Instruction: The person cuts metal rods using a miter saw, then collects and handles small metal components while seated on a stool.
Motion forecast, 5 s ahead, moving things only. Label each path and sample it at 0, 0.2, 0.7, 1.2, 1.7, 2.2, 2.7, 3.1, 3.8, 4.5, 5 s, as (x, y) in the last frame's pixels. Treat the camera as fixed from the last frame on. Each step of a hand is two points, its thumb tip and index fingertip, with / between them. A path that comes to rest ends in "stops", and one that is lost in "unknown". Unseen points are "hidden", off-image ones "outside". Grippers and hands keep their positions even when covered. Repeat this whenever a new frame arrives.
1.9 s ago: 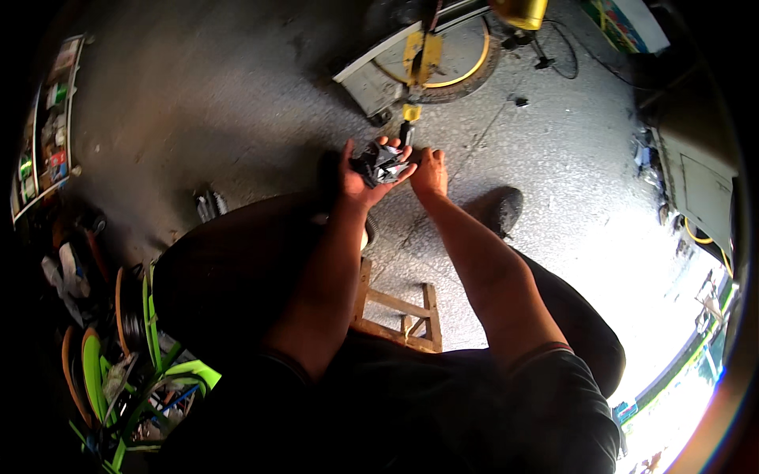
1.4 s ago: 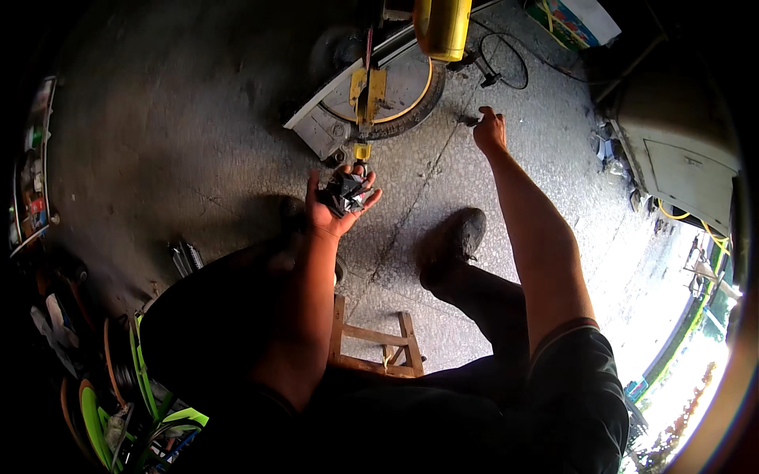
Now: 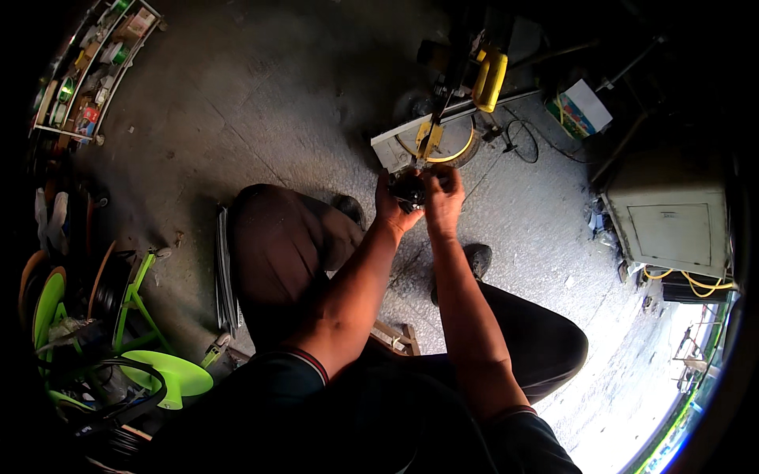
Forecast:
bunch of small dark metal pieces: (408, 190) (406, 192) (432, 204) (448, 189) (439, 156) (272, 79) hidden hidden hidden hidden hidden
left hand: (385, 170)/(412, 169) (386, 174)/(415, 169) (426, 180)/(445, 184) (447, 173)/(462, 168) (427, 149)/(437, 150) (265, 85)/(291, 59) unknown
right hand: (429, 174)/(431, 172) (418, 183)/(424, 182) (450, 197)/(455, 201) (474, 175)/(474, 170) (442, 138)/(441, 143) (253, 33)/(263, 36) unknown

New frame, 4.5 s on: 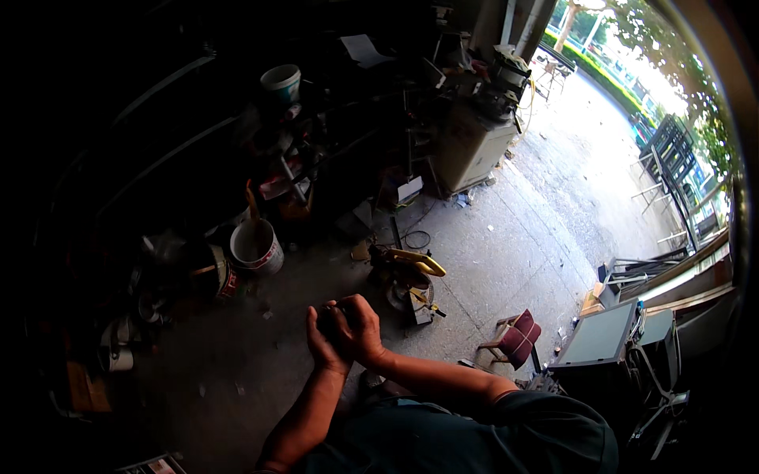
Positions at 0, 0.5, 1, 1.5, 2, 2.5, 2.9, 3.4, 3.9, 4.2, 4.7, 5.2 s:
bunch of small dark metal pieces: (331, 320) (414, 261) (494, 242) (545, 197) (524, 145) (479, 76) (450, 52) (434, 54) (439, 58) (437, 59) (441, 54) hidden
left hand: (309, 310)/(331, 305) (405, 247)/(422, 251) (484, 234)/(491, 236) (535, 191)/(544, 194) (513, 141)/(523, 143) (468, 73)/(477, 75) (441, 48)/(446, 53) (425, 51)/(428, 54) (432, 48)/(437, 51) (429, 55)/(429, 59) (436, 50)/(441, 53) (451, 52)/(451, 52)
right hand: (335, 310)/(341, 306) (427, 250)/(430, 251) (503, 231)/(502, 232) (552, 188)/(553, 191) (530, 137)/(530, 141) (484, 69)/(483, 73) (456, 46)/(455, 51) (437, 46)/(438, 51) (439, 54)/(439, 56) (436, 54)/(437, 56) (441, 62)/(440, 60) (438, 65)/(439, 65)

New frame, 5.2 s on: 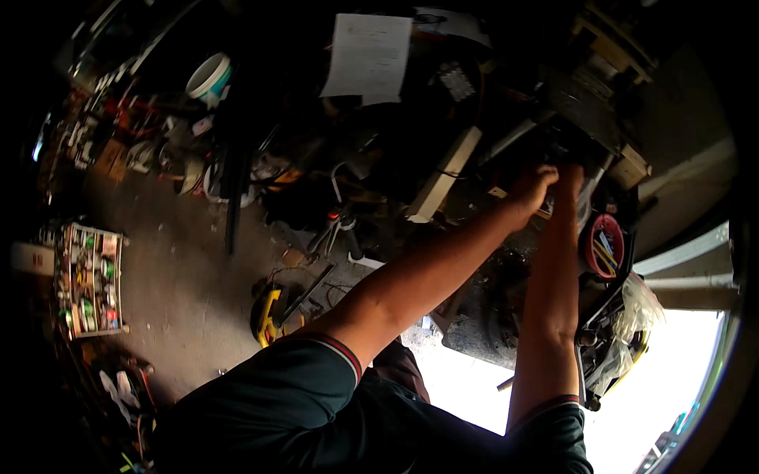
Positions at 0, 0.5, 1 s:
left hand: (554, 171)/(561, 169) (386, 349)/(389, 342) (295, 406)/(294, 406)
right hand: (554, 163)/(561, 164) (579, 158)/(584, 158) (346, 360)/(347, 351)

